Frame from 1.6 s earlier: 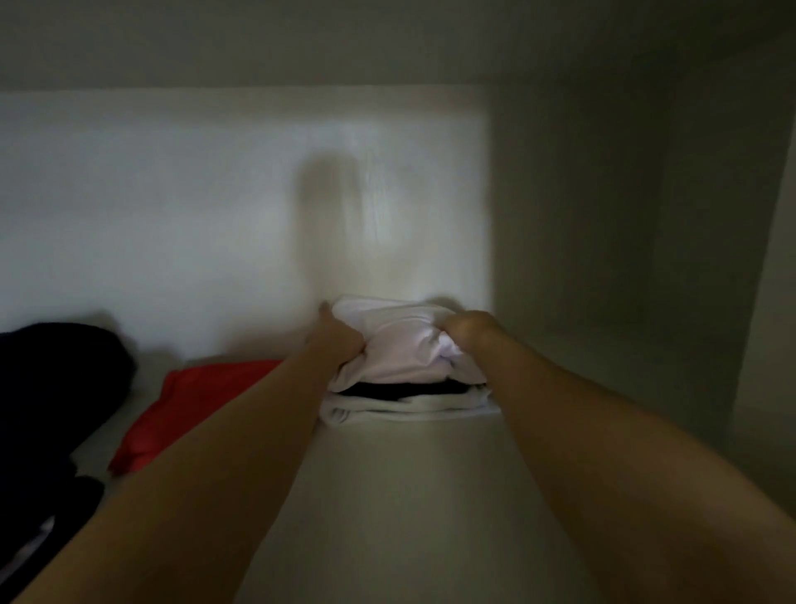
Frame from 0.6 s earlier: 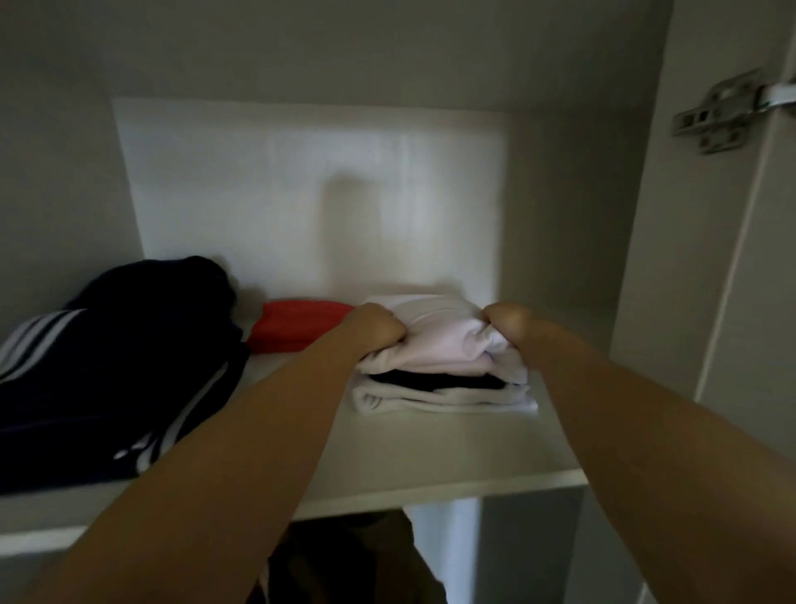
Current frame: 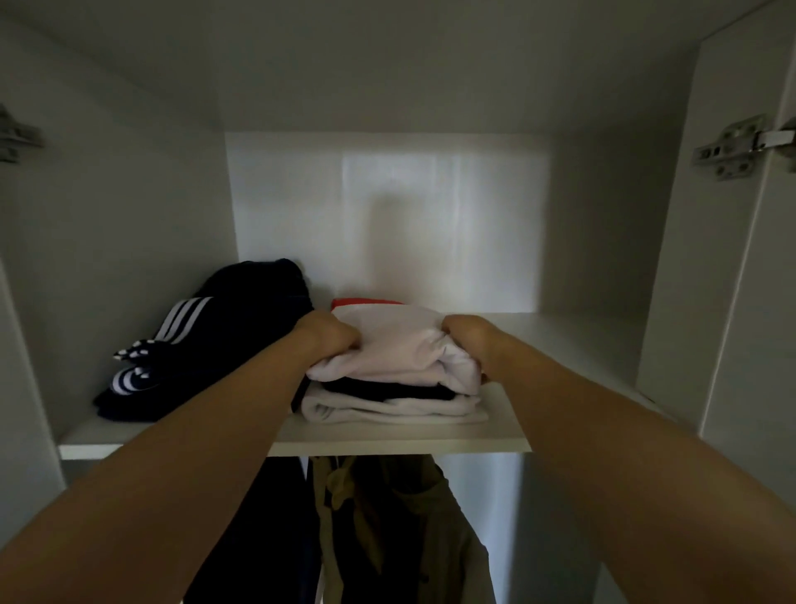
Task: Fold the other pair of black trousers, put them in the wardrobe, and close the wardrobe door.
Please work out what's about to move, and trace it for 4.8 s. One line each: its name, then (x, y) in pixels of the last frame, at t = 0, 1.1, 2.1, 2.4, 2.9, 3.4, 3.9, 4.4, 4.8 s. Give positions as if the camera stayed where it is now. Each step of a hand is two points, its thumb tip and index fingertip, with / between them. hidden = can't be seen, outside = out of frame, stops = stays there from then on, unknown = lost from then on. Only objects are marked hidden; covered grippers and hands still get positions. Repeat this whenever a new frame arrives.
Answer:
folded red garment: (361, 303) (394, 278) (381, 214) (394, 263) (394, 312) (401, 311) stops
left hand: (358, 338)/(342, 344) (379, 291)/(371, 316) (298, 208)/(347, 248) (352, 274)/(358, 250) (377, 308)/(367, 302) (388, 314)/(381, 305) (348, 598)/(350, 540) outside outside
right hand: (446, 330)/(440, 343) (406, 267)/(397, 265) (428, 196)/(414, 193) (446, 264)/(437, 261) (419, 324)/(428, 313) (454, 309)/(450, 329) (501, 537)/(471, 546) outside outside

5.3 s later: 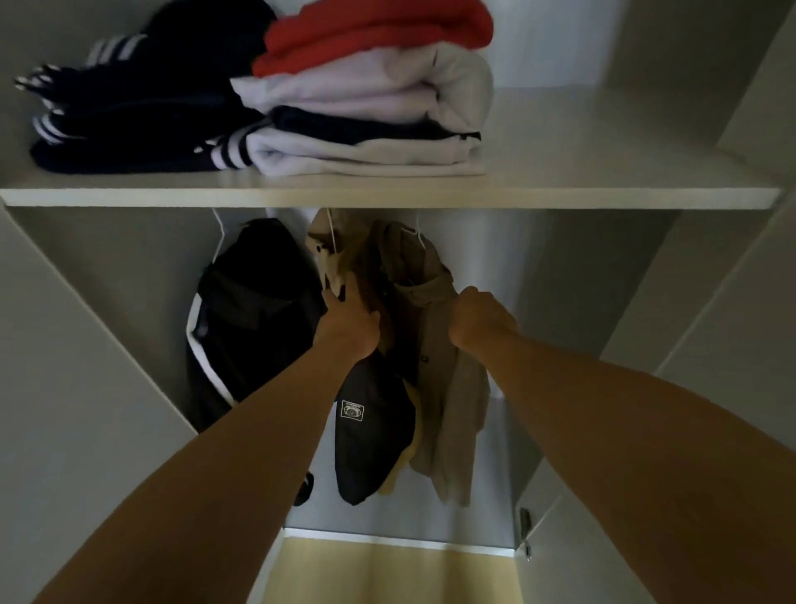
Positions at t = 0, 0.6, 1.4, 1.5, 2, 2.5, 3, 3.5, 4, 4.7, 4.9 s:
olive jacket on a hanger: (442, 361) (475, 357) (357, 559) (357, 559) (357, 559) (357, 559) (357, 559) (357, 559) (357, 559) hidden hidden
tan and black jacket on a hanger: (367, 374) (391, 376) (323, 417) (323, 417) (323, 417) (323, 417) (323, 417) (323, 417) (323, 417) hidden hidden
white wardrobe door: (68, 399) (68, 399) (68, 399) (68, 399) outside outside (142, 199) (144, 181) stops
white wardrobe door: (740, 349) (740, 349) (740, 349) (740, 349) (740, 349) (740, 349) (740, 349) (740, 349) outside (607, 204) (589, 175)
left hand: (376, 310)/(353, 271) (393, 331)/(386, 284) (203, 379)/(180, 326) (54, 417)/(30, 347) unknown
right hand: (461, 320)/(461, 308) (501, 317)/(502, 317) (301, 317)/(333, 287) (188, 334)/(235, 289) outside outside (336, 282)/(391, 202) unknown

